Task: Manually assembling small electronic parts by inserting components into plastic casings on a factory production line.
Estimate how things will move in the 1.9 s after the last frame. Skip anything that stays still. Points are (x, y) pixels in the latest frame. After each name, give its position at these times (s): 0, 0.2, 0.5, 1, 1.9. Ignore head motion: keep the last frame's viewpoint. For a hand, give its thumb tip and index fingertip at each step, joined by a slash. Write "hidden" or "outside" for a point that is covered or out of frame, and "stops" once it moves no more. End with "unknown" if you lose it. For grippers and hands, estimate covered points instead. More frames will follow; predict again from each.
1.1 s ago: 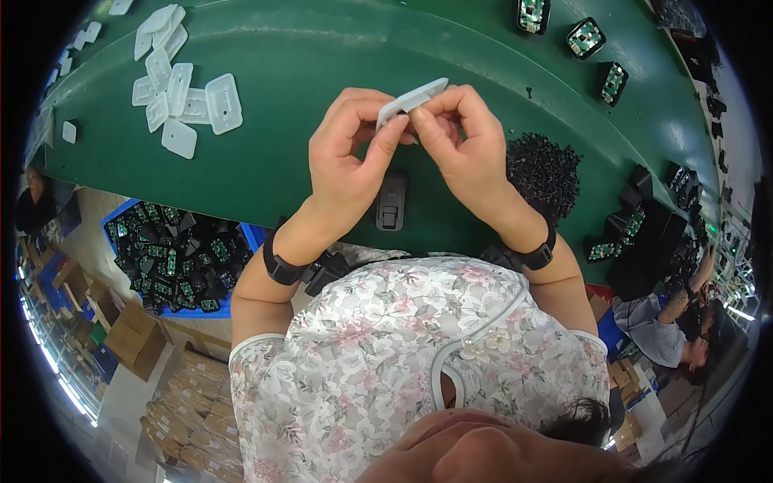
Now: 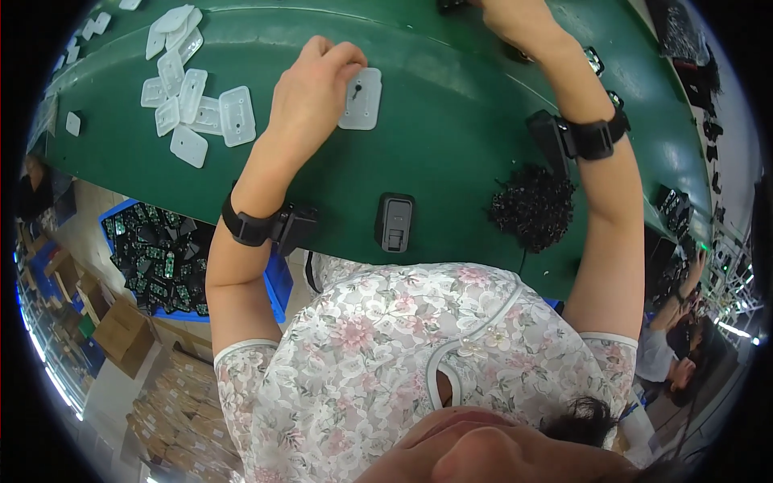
translucent white plastic cover: (360, 98) (364, 94) (389, 106) (393, 100) (401, 88)
black plastic charger casing: (457, 5) (466, 40) (470, 72) (383, 105) (389, 72)
left hand: (363, 69)/(358, 58) (380, 110)/(352, 66) (362, 121)/(371, 82) (333, 120)/(372, 87) (378, 99)/(376, 85)
right hand: (489, 5)/outside (489, 48)/(471, 19) (488, 97)/(477, 59) (411, 119)/(392, 93) (407, 92)/(400, 47)

